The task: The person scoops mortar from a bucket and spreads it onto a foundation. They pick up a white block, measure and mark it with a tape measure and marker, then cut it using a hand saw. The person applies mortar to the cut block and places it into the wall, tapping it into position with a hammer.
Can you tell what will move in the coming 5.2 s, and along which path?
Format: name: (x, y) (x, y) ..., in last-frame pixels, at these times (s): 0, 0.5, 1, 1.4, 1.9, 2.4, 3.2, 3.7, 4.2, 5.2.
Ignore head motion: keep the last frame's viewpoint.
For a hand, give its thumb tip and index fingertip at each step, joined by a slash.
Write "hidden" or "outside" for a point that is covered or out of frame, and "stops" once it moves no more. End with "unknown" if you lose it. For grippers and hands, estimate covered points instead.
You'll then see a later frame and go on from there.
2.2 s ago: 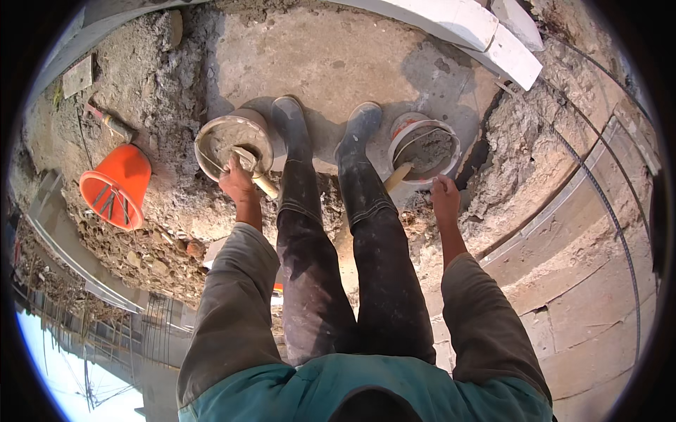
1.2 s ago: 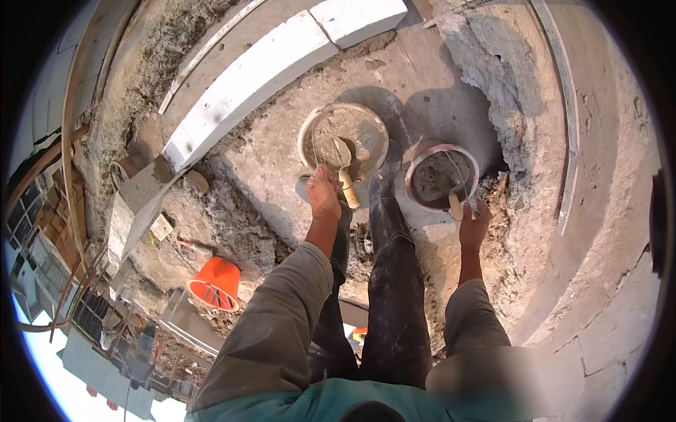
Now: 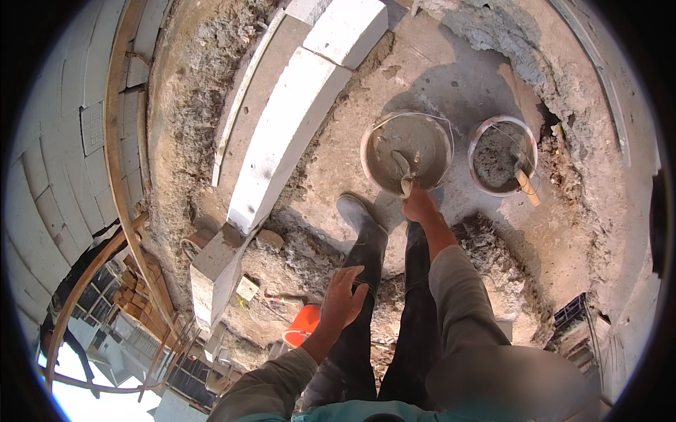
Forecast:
wooden-handled trowel: (405, 172) (404, 166) (370, 119) (361, 44) (369, 24) (357, 52) (398, 18) (401, 36) (354, 62) (404, 173)
left hand: (367, 286)/(362, 265) (326, 318)/(314, 292) (304, 303)/(297, 281) (305, 302)/(299, 282) (309, 304)/(302, 284) (318, 308)/(310, 288) (321, 311)/(312, 292) (320, 310)/(312, 291) (322, 313)/(313, 293) (338, 321)/(327, 302)
right hand: (407, 198)/(416, 184) (403, 199)/(404, 192) (347, 178)/(364, 153) (334, 93)/(352, 78) (391, 45)/(398, 39) (384, 64)/(385, 62) (410, 50)/(414, 37) (412, 65)/(423, 53) (363, 85)/(377, 78) (423, 203)/(426, 194)

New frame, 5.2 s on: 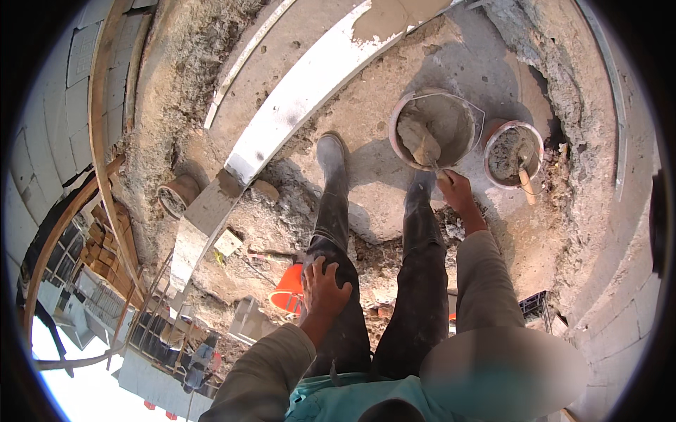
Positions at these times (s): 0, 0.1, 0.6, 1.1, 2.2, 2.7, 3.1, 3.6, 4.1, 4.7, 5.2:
wooden-handled trowel: (425, 148) (428, 150) (419, 35) (369, 63) (441, 49) (366, 63) (291, 142) (310, 148) (293, 123) (313, 108) (335, 68)
left hand: (345, 284)/(334, 265) (350, 288)/(337, 269) (348, 290)/(338, 273) (345, 292)/(337, 275) (347, 293)/(338, 278) (350, 294)/(341, 279) (352, 294)/(343, 279) (355, 298)/(346, 281) (352, 303)/(343, 287) (352, 296)/(344, 281) (348, 293)/(340, 278)
right hand: (438, 181)/(440, 172) (445, 189)/(447, 174) (425, 76)/(428, 52) (389, 78)/(395, 73) (427, 83)/(436, 74) (372, 88)/(381, 81) (305, 173)/(314, 154) (324, 184)/(334, 170) (314, 155)/(314, 139) (322, 143)/(337, 132) (367, 105)/(365, 80)

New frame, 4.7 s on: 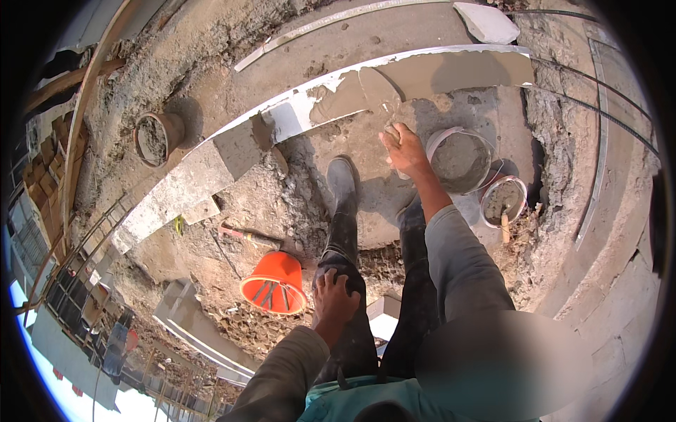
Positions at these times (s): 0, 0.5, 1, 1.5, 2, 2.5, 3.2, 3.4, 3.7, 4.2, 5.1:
wooden-handled trowel: (382, 100) (429, 80) (521, 71) (482, 70) (352, 109) (349, 120) (419, 118) (413, 122) (463, 100) (443, 182) hidden
left hand: (354, 294)/(345, 277) (352, 289)/(344, 272) (352, 287)/(344, 270) (355, 287)/(345, 270) (358, 288)/(350, 270) (357, 291)/(348, 274) (359, 294)/(349, 278) (356, 297)/(346, 281) (356, 293)/(346, 277) (345, 273)/(327, 252) unknown
right hand: (383, 134)/(393, 131) (449, 122)/(453, 103) (539, 86)/(530, 74) (499, 85)/(481, 66) (372, 146)/(374, 135) (367, 155)/(374, 145) (412, 158)/(411, 156) (405, 146)/(401, 148) (449, 128)/(439, 130) (465, 207)/(477, 196) (524, 221)/(528, 209)

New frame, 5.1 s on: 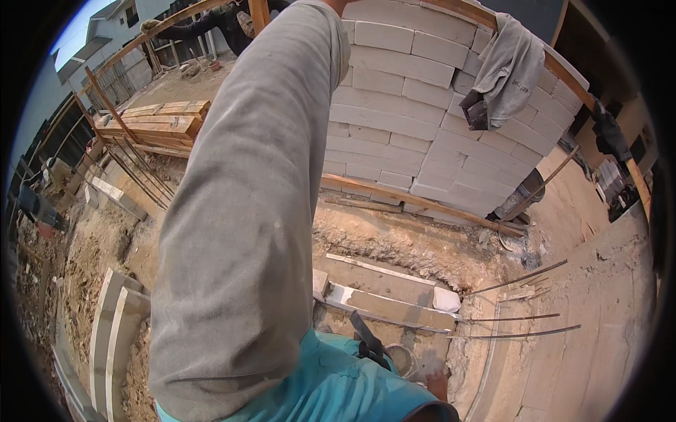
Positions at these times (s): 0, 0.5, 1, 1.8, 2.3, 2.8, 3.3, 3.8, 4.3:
right hand: (424, 381)/(428, 376) (445, 373)/(454, 365) (449, 358)/(456, 352) (460, 285)/(465, 275) (462, 181)/(466, 165) outside outside outside outside

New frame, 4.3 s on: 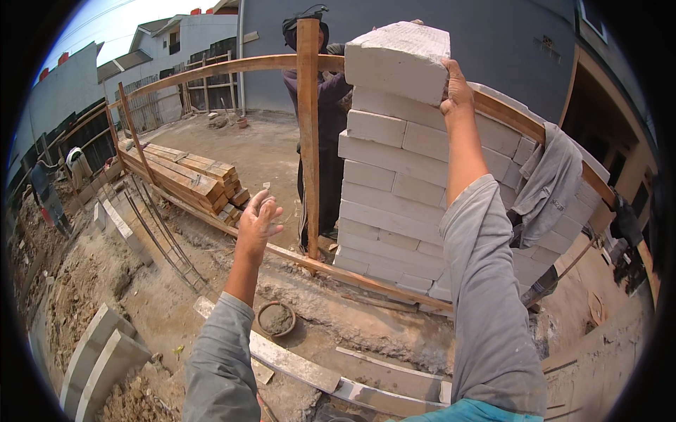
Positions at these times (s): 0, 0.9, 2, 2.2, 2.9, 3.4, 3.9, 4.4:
large white block: (397, 61) (364, 141) (394, 369) (399, 400) outside outside (421, 419) (425, 416)
left hand: (259, 201)/(258, 194) (305, 201)/(313, 194) (304, 407)/(302, 352) (327, 406)/(342, 365) (356, 418)/(368, 393) (368, 419)/(379, 393) (365, 416)/(379, 391) (358, 414)/(373, 390)
right hand: (439, 56)/(437, 61) (440, 111)/(430, 105) (430, 402)/(426, 387) (430, 419)/(425, 406) outside outside outside outside

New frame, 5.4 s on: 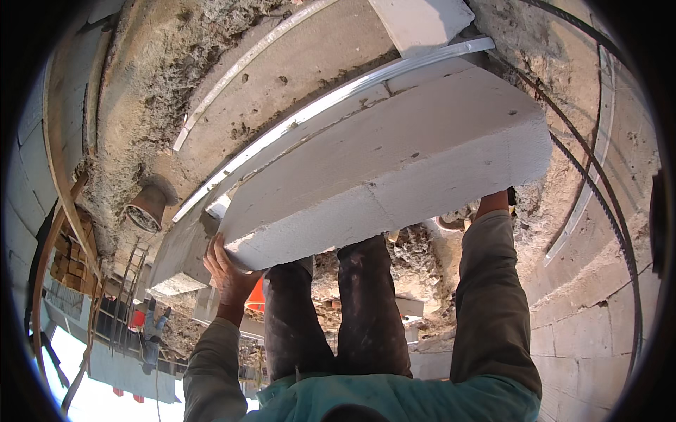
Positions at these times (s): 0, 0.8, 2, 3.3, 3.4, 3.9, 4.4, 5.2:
large white block: (386, 169) (376, 175) (346, 130) (305, 104) (308, 95) (314, 103) (326, 109) (368, 143)
red-headed hammer: hidden hidden hidden (250, 262) (250, 262) (262, 290) (276, 320) (423, 198)
left hand: (261, 264)/(218, 234) (263, 262)/(217, 231) (300, 189)/(257, 137) (280, 128)/(248, 92) (273, 133)/(236, 77) (274, 164)/(234, 95) (285, 152)/(252, 91) (309, 199)/(271, 149)
right hand: (514, 143)/(505, 131) (521, 138)/(511, 127) (354, 253)/(363, 241) (227, 288)/(222, 282) (232, 272)/(225, 265) (238, 259)/(234, 252) (260, 332)/(267, 325) (392, 244)/(429, 227)

